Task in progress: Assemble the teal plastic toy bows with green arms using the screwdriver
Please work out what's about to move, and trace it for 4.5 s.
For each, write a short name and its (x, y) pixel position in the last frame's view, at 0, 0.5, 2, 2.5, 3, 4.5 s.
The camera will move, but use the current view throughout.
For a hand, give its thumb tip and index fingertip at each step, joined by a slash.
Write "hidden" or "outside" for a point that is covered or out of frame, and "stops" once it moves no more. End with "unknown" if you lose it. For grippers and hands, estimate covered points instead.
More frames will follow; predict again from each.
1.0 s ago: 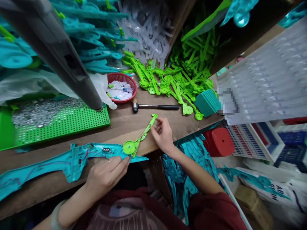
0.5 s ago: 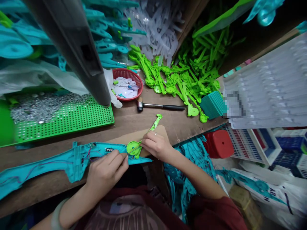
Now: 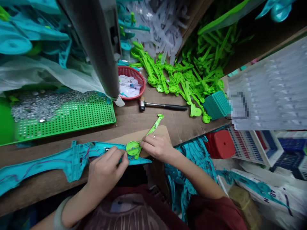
translucent white plastic blade insert: hidden hidden hidden hidden (178, 44) (148, 137)
left hand: (125, 153)/(124, 159) (124, 152)/(120, 160) (118, 150)/(121, 154) unknown
right hand: (143, 145)/(142, 145) (140, 144)/(141, 146) (137, 152)/(133, 148) (161, 64)/(157, 67) (173, 57)/(176, 58) (140, 143)/(155, 127)

